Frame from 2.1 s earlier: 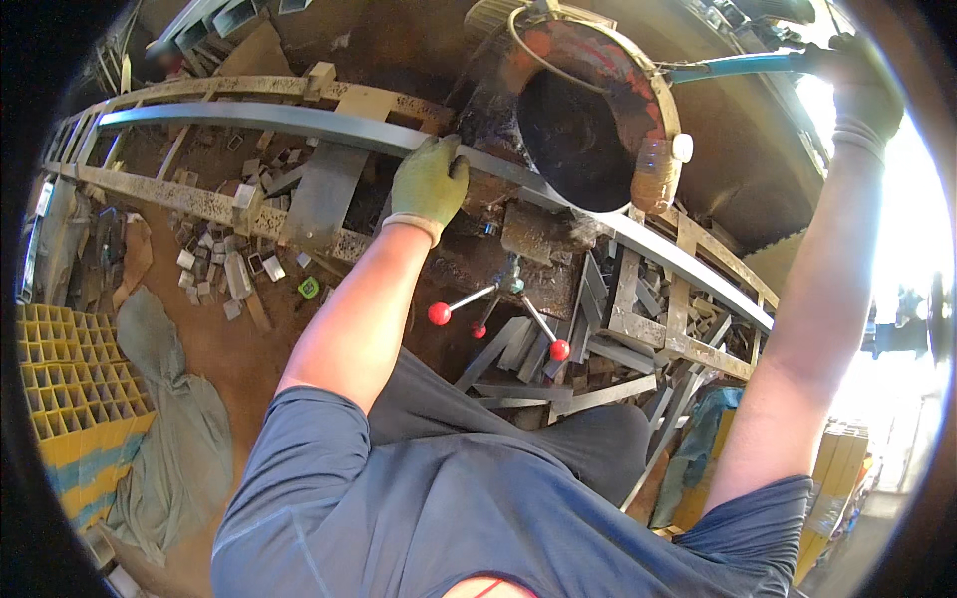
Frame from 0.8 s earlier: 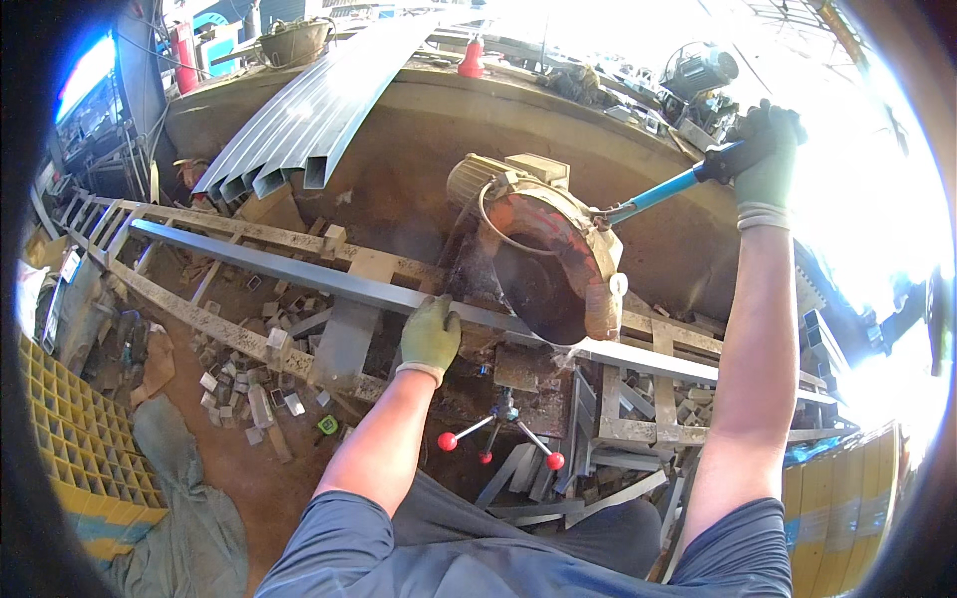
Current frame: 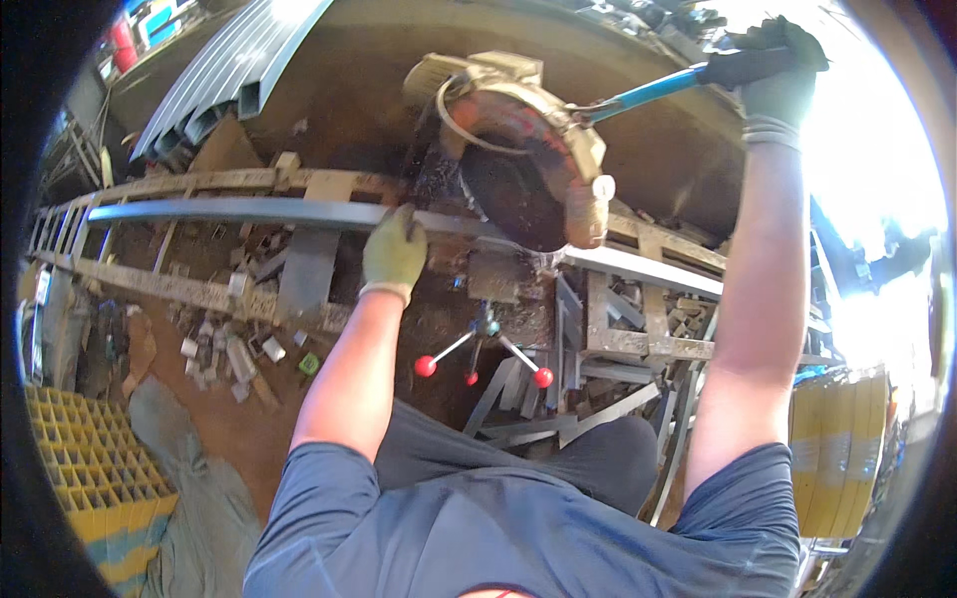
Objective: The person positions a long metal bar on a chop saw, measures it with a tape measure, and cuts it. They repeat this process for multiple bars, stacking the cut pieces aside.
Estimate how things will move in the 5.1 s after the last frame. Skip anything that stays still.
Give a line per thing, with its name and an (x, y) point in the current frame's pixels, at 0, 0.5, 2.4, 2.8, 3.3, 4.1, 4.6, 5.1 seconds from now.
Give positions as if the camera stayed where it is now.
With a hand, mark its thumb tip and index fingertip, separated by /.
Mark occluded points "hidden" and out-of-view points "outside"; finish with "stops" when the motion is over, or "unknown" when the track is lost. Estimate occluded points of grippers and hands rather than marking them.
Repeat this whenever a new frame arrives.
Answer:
chop saw head with blue lever: (523, 161) (529, 168) (524, 160) (522, 161) (519, 165) (525, 164) (524, 179) (513, 124)
shorter square metal tube: (292, 211) (302, 211) (279, 210) (280, 211) (270, 211) (283, 209) (300, 211) (299, 206)
right hand: (791, 34)/(775, 21) (801, 58)/(791, 45) (822, 139)/(805, 127) (821, 144)/(805, 126) (820, 144)/(804, 133) (813, 154)/(802, 157) (814, 133)/(803, 135) outside

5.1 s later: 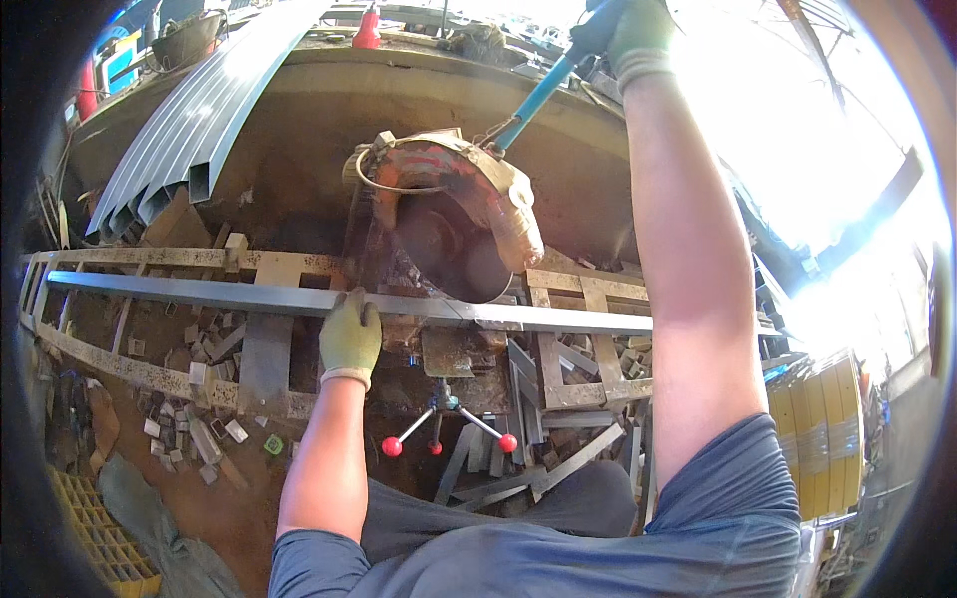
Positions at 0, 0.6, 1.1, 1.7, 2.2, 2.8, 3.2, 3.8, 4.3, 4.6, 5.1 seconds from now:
chop saw head with blue lever: (452, 206) (436, 191) stops
shorter square metal tube: (247, 296) (210, 300) (209, 307) (242, 312) (242, 312) (242, 312) (241, 298) (251, 289) (231, 333) (236, 355) (256, 349)
long square metal tube: (606, 321) (606, 321) (637, 319) (626, 313) stops
left hand: (369, 305)/(359, 291) (376, 303)/(366, 297) (381, 308)/(375, 309) (424, 411)/(410, 414) (440, 439)/(428, 442) (483, 504)/(469, 491) (353, 309)/(349, 329) (341, 283)/(336, 292) (403, 331)/(413, 335) (244, 330)/(256, 327) (187, 357)/(215, 311)
right hand: outside outside (521, 324)/(520, 313) (481, 415)/(480, 415) (489, 439)/(491, 409) (496, 436)/(482, 429) (516, 430)/(505, 423) (505, 427)/(495, 416) (469, 368)/(466, 329) (464, 387)/(455, 351) (467, 372)/(460, 322)

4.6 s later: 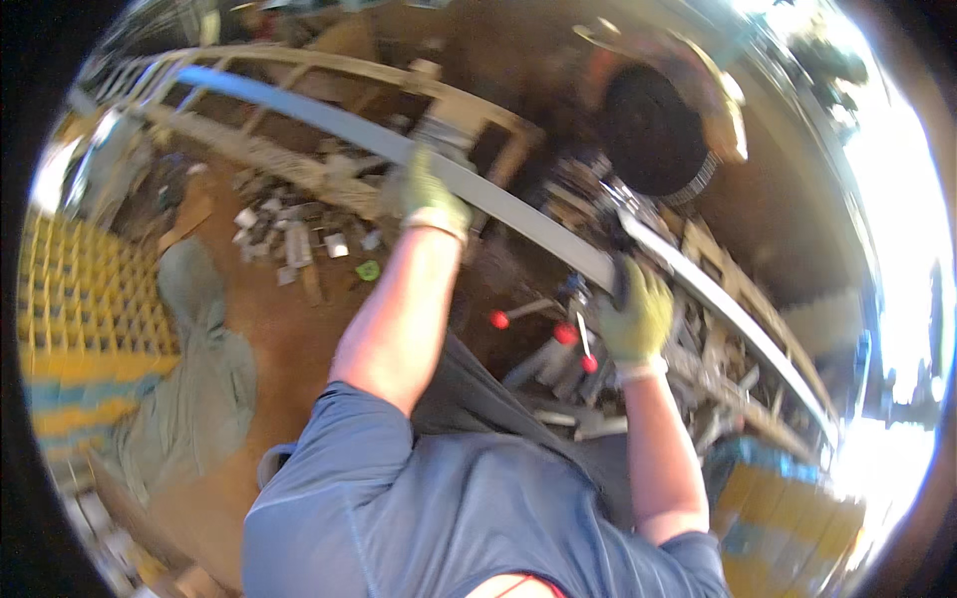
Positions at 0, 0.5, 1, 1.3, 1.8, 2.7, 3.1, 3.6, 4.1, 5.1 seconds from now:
shorter square metal tube: (411, 154) (460, 142) (455, 129) (288, 231) (375, 324) (573, 348) (633, 368) (703, 283) (446, 153) (467, 116)
left hand: (421, 141)/(432, 145) (404, 102)/(451, 81) (413, 202)/(475, 83) (124, 324)/(180, 141) (356, 352)/(357, 288) (207, 358)/(239, 317) (438, 473)/(440, 421) (328, 452)/(313, 422) (349, 476)/(332, 456) (448, 277)/(419, 262)
right hand: (608, 293)/(622, 255) (616, 281)/(635, 233) (624, 298)/(644, 254) (633, 313)/(655, 276) (706, 311)/(733, 285) (772, 335)/(747, 306) (747, 338)/(700, 306) (781, 316)/(732, 260) (402, 243)/(416, 189) (423, 198)/(426, 178)

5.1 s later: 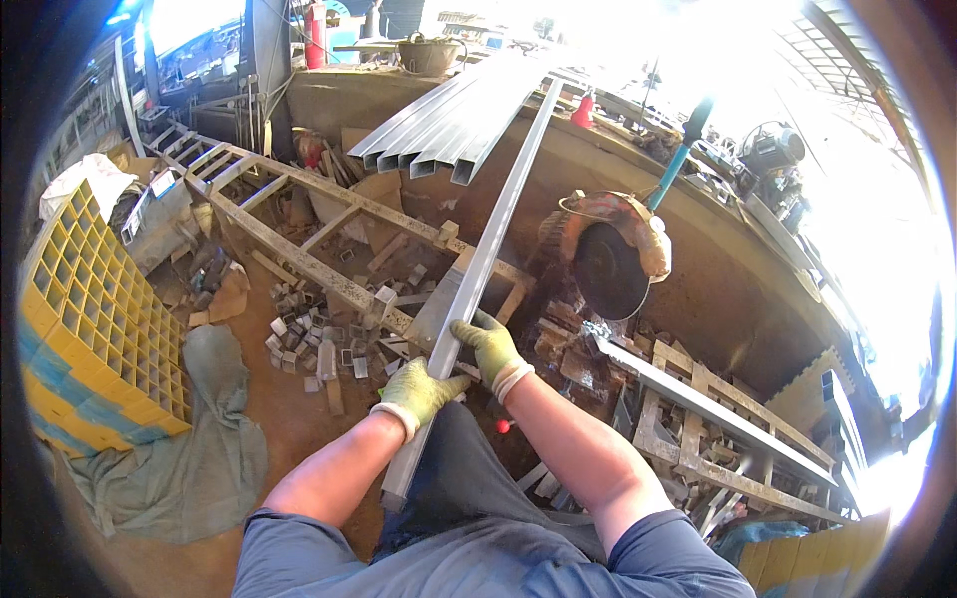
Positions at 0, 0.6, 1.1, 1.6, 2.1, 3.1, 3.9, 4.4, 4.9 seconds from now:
shorter square metal tube: (481, 266) (498, 241) (499, 150) (512, 130) (501, 140) stops
long square metal tube: (725, 417) (725, 417) (725, 417) (725, 417) (725, 417) (708, 411) (720, 444) (711, 432) (677, 397)
left hand: (466, 379)/(442, 372) (458, 416)/(455, 391) (469, 199)/(478, 206) (478, 186)/(489, 191) (514, 289)/(524, 295) (570, 369)/(582, 354) (625, 408)/(645, 394) (579, 393)/(595, 359) (512, 326)/(529, 303)
right hand: (451, 321)/(452, 309) (488, 270)/(484, 265) (553, 337)/(544, 329) (590, 403)/(580, 396) (632, 417)/(627, 411) (693, 394)/(685, 391) (708, 432)/(695, 429) (678, 408)/(663, 405) (685, 395)/(666, 389)

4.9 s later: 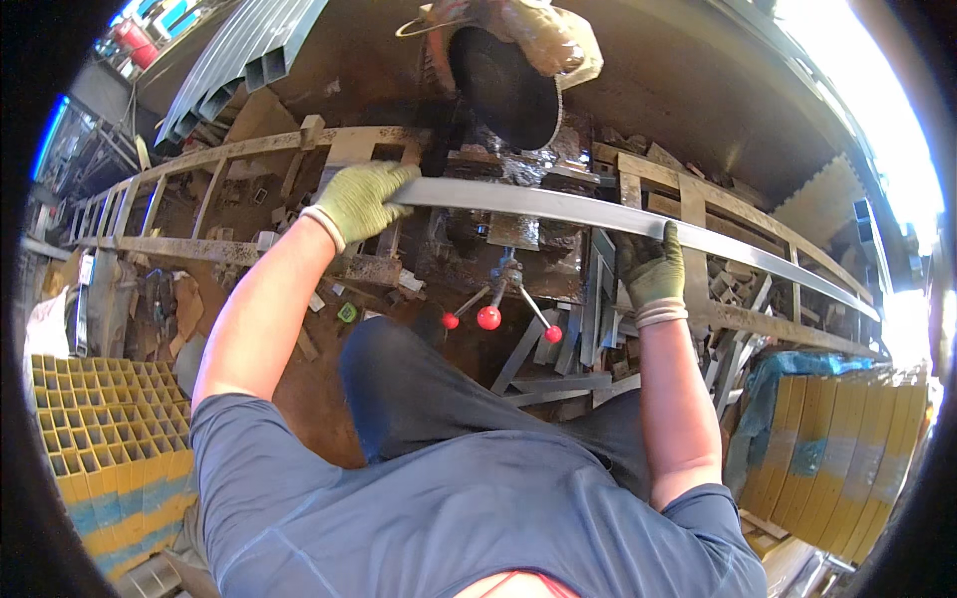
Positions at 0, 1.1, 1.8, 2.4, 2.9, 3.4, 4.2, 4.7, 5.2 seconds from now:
long square metal tube: (658, 227) (531, 183) (463, 176) (422, 173) (419, 173) (470, 177) (493, 180) stops
left hand: (401, 210)/(412, 172) (326, 185)/(334, 166) (350, 190)/(355, 165) (327, 177)/(340, 165) (299, 180)/(315, 164) (426, 195)/(440, 161) (419, 187)/(434, 160) stops
right hand: (668, 223)/(641, 218) (646, 219)/(653, 197) (659, 235)/(660, 211) (630, 228)/(625, 204) (625, 232)/(618, 208) (600, 228)/(605, 206) (521, 332)/(530, 315) (444, 321)/(441, 319) (512, 306)/(522, 293)

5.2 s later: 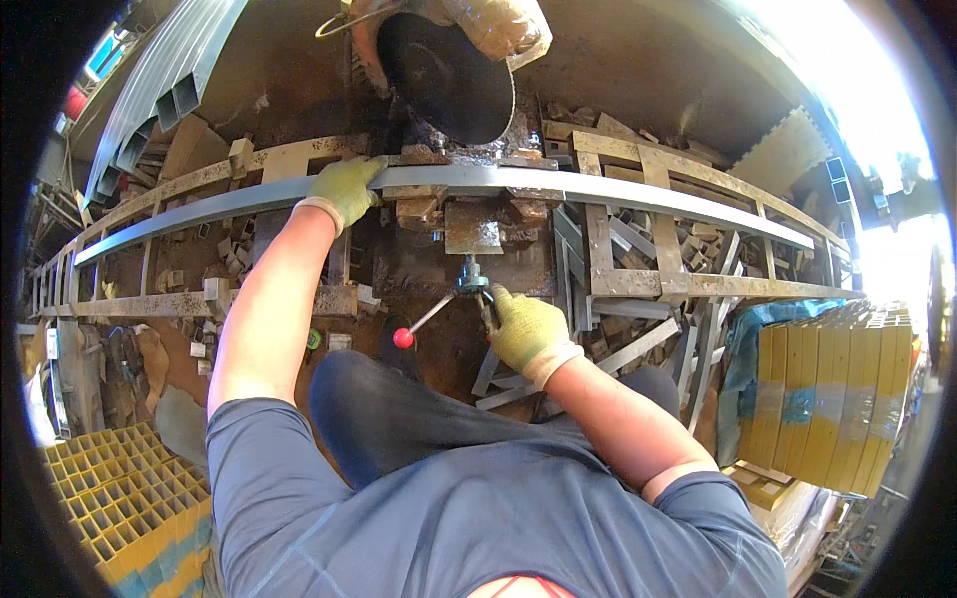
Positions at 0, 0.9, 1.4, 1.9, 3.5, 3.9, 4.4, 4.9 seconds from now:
chop saw head with blue lever: (452, 52) (452, 52) (452, 52) (452, 52) (434, 41) (442, 50) (453, 63) (465, 77)
long square metal tube: (456, 176) (445, 171) (445, 171) (445, 171) (424, 185) (420, 179) (409, 171) (421, 167)
left hand: (369, 193)/(383, 159) (448, 304)/(431, 323) (459, 297)/(436, 312) (452, 313)/(424, 300) (393, 138)/(386, 144) (386, 144)/(380, 142) (382, 166)/(366, 157) (383, 166)/(369, 158)
right hand: (488, 310)/(496, 293) (487, 300)/(496, 295) (503, 295)/(508, 285) (503, 294)/(510, 284) unknown

